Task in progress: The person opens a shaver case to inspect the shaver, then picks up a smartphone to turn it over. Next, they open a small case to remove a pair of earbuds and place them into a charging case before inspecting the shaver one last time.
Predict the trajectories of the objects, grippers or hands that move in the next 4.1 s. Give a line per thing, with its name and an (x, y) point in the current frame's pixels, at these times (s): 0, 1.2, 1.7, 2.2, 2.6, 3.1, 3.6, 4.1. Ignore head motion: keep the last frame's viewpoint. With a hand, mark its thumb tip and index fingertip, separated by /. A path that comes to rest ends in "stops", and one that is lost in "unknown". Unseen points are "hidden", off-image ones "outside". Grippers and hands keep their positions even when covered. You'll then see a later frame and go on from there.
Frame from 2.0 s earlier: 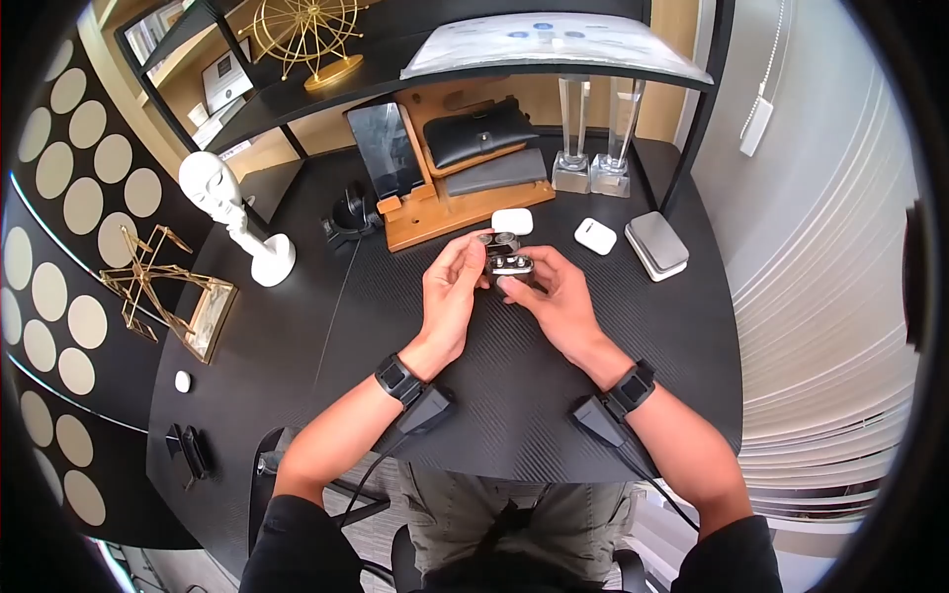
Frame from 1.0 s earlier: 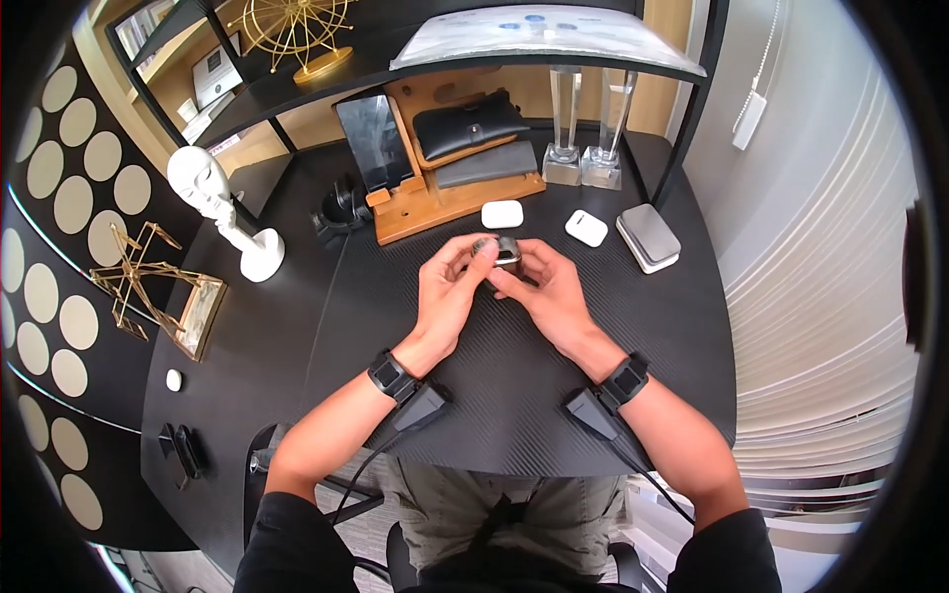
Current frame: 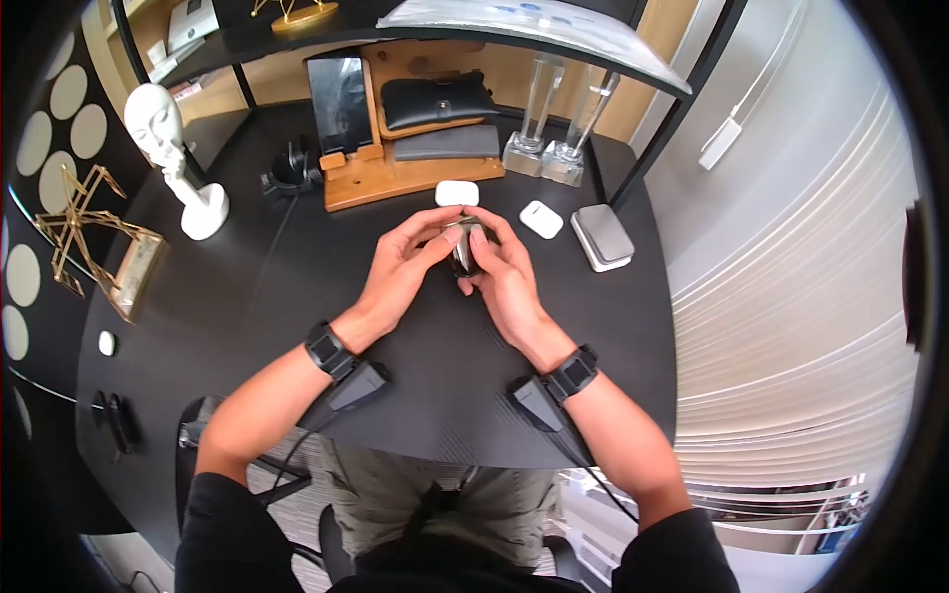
left hand: (453, 233)/(464, 212) (442, 227)/(446, 216) (431, 216)/(440, 209) (452, 232)/(452, 220) (449, 232)/(452, 220) (449, 232)/(452, 219) (449, 231)/(450, 219) (456, 235)/(463, 212)
right hand: (477, 229)/(462, 218) (449, 245)/(448, 236) (450, 246)/(449, 239) (455, 243)/(464, 221) (450, 246)/(452, 228) (449, 248)/(452, 228) (445, 255)/(461, 221) (447, 263)/(465, 229)

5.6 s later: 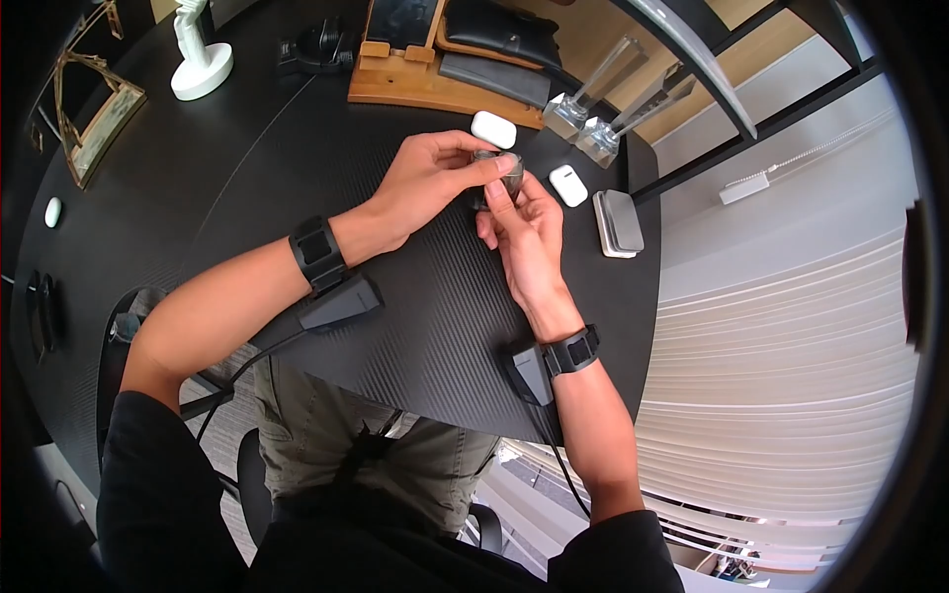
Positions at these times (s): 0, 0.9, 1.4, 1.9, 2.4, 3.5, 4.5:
dark metallic compact shaver with flip lid: (501, 176) (500, 176) (498, 174) (488, 160) (489, 177) (495, 178) (507, 217)
left hand: (502, 159)/(501, 159) (496, 145)/(502, 148) (505, 165)/(504, 154) (499, 162)/(506, 151) (507, 182)/(508, 174) (487, 156)/(493, 179) (436, 326)/(440, 319)
right hand: (492, 178)/(483, 175) (489, 179)/(481, 178) (520, 171)/(494, 168) (527, 168)/(506, 158) (530, 171)/(513, 165) (493, 186)/(502, 177) (512, 225)/(536, 209)

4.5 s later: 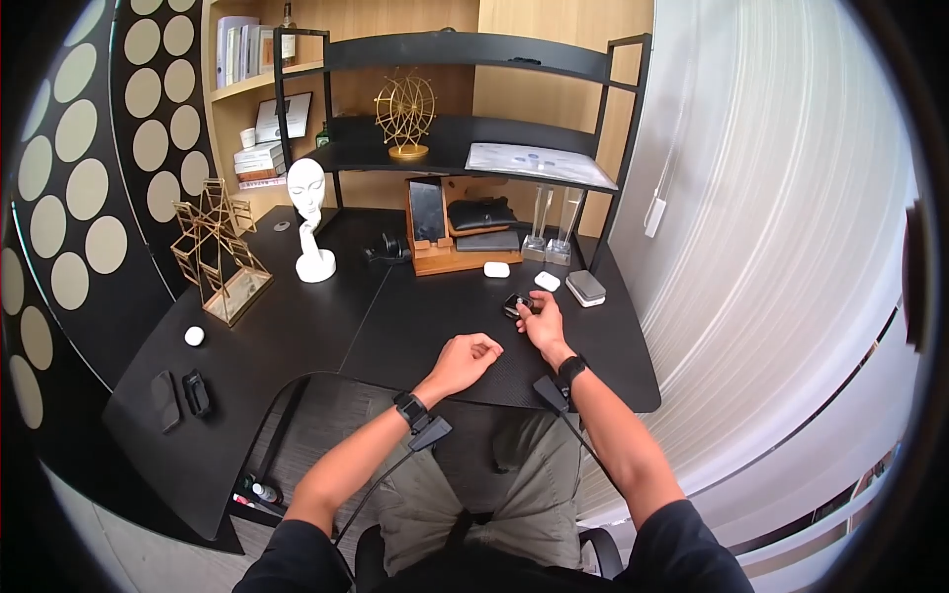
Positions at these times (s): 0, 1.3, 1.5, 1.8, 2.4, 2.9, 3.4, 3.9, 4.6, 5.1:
dark metallic compact shaver with flip lid: (517, 307) (521, 315) (530, 308) (533, 305) (541, 298) stops
black smartphone: (427, 211) (427, 211) (427, 211) (427, 211) (427, 211) (425, 204) (441, 217) (475, 292) stops
left hand: (495, 349)/(497, 350) (482, 338)/(486, 339) (482, 338)/(486, 340) (484, 341)/(488, 345) (488, 345)/(491, 345) (488, 339)/(489, 340) (472, 328)/(475, 346) (453, 320)/(463, 322) stops
right hand: (519, 305)/(529, 295) (505, 322)/(523, 305) (519, 307)/(534, 296) (531, 265)/(537, 258) (403, 240)/(411, 222) (413, 224)/(445, 205) (418, 238)/(455, 219) (458, 305)/(487, 291) (479, 317)/(484, 302) (477, 319)/(475, 311)

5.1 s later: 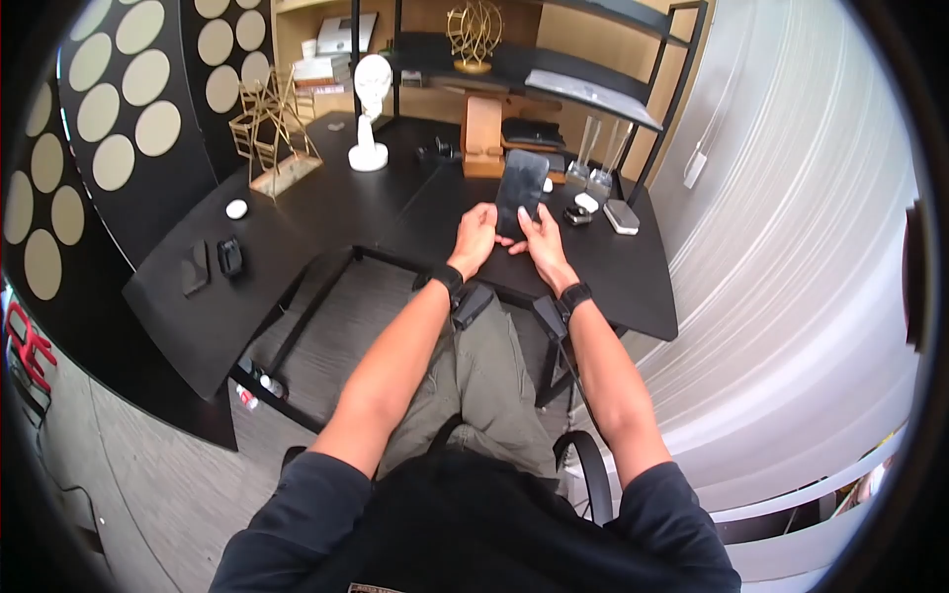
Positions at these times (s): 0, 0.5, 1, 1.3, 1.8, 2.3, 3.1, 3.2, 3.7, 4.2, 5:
black smartphone: (520, 194) (514, 190) (525, 170) (526, 171) (528, 174) (527, 176) stops
left hand: (494, 205)/(502, 213) (487, 189)/(499, 200) (507, 165)/(514, 175) (506, 166)/(514, 176) (506, 166)/(514, 176) (507, 164)/(514, 179) (503, 159)/(517, 173) (503, 160)/(516, 173) (504, 161)/(511, 178) stops
right hand: (519, 208)/(517, 204) (522, 197)/(515, 194) (545, 165)/(510, 175) (548, 162)/(514, 169) stops

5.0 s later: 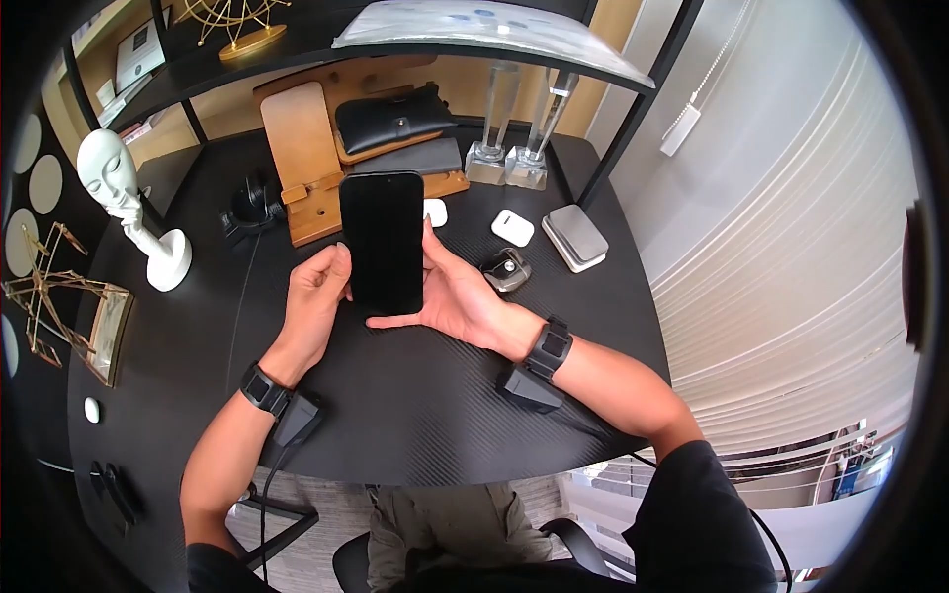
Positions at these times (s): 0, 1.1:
left hand: (343, 246)/(356, 278) (367, 263)/(375, 258)

